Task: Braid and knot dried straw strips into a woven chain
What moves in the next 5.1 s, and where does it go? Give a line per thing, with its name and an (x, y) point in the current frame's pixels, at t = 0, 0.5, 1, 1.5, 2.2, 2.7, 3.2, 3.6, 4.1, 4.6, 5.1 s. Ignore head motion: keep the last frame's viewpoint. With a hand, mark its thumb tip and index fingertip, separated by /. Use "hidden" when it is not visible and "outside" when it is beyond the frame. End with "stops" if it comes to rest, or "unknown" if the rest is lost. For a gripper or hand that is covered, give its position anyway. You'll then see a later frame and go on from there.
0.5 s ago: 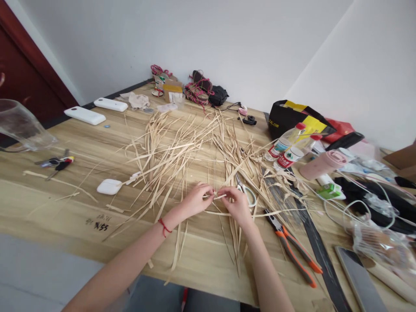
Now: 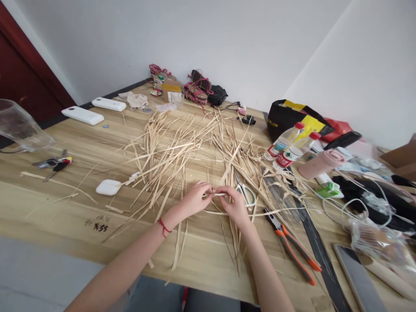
right hand: (222, 198)/(216, 193) (218, 196)/(217, 191) (225, 198)/(222, 195) (225, 195)/(220, 188) (226, 191)/(227, 189) (231, 190)/(234, 190) (228, 192)/(227, 186) (225, 191)/(225, 189) (223, 194)/(221, 193) (220, 196)/(219, 195) (219, 195)/(218, 193)

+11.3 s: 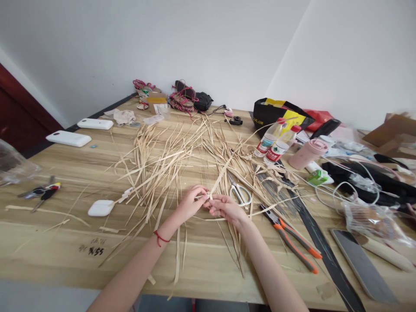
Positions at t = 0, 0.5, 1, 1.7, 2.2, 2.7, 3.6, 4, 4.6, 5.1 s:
left hand: (207, 196)/(208, 200) (209, 196)/(208, 202) (209, 197)/(208, 208) (206, 191)/(208, 185) (208, 197)/(210, 194) stops

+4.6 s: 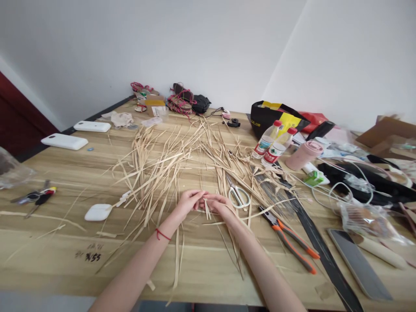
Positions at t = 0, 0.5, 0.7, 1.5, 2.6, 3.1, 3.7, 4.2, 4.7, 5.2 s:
white-handled scissors: (237, 193) (237, 193) (237, 193) (237, 193) (239, 195) (246, 202) (236, 220) (229, 221) stops
left hand: (206, 193)/(208, 195) (209, 196)/(210, 194) (209, 198)/(210, 194) (208, 195)/(209, 198) (207, 201)/(204, 194) (207, 205)/(204, 194) (206, 208)/(205, 197) (205, 206)/(205, 195) (209, 207)/(206, 195) (209, 205)/(205, 194)
right hand: (208, 203)/(205, 198) (211, 201)/(209, 199) (212, 199)/(209, 197) (212, 198)/(214, 197) (239, 196)/(242, 190) (247, 205)/(244, 197) (240, 226)/(235, 221) (234, 229)/(229, 222) (226, 227)/(224, 220) (227, 228)/(224, 220)

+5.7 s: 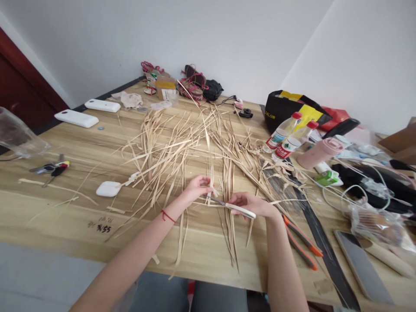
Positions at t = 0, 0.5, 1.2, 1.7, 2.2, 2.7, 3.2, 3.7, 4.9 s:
white-handled scissors: (233, 207) (236, 209) (239, 180) (244, 184) stops
left hand: (215, 191)/(211, 183) (215, 192)/(212, 182) (216, 194)/(217, 186) (216, 195)/(217, 187) (215, 197)/(217, 188) (216, 197)/(218, 188) (217, 196)/(217, 186) stops
right hand: (232, 215)/(230, 207) (240, 218)/(236, 208) (237, 183)/(236, 184) (218, 193)/(216, 195) stops

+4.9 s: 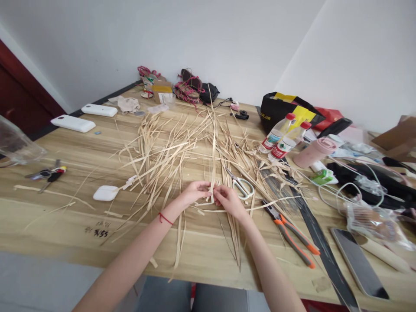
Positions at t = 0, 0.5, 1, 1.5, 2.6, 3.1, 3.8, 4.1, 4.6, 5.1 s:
left hand: (214, 195)/(216, 184) (214, 196)/(216, 185) (214, 197)/(218, 187) (213, 197)/(216, 186) (215, 188)/(210, 189) (212, 190)/(207, 189) (212, 188)/(208, 184) (211, 187)/(211, 184) (212, 186)/(213, 187) (214, 189)/(215, 190)
right hand: (213, 192)/(214, 196) (214, 192)/(214, 196) (214, 192)/(217, 196) (216, 192)/(216, 194) (213, 192)/(212, 200) (211, 194)/(212, 201) (211, 193)/(215, 202) (209, 194)/(213, 201) (209, 194)/(214, 202) (219, 184)/(220, 185)

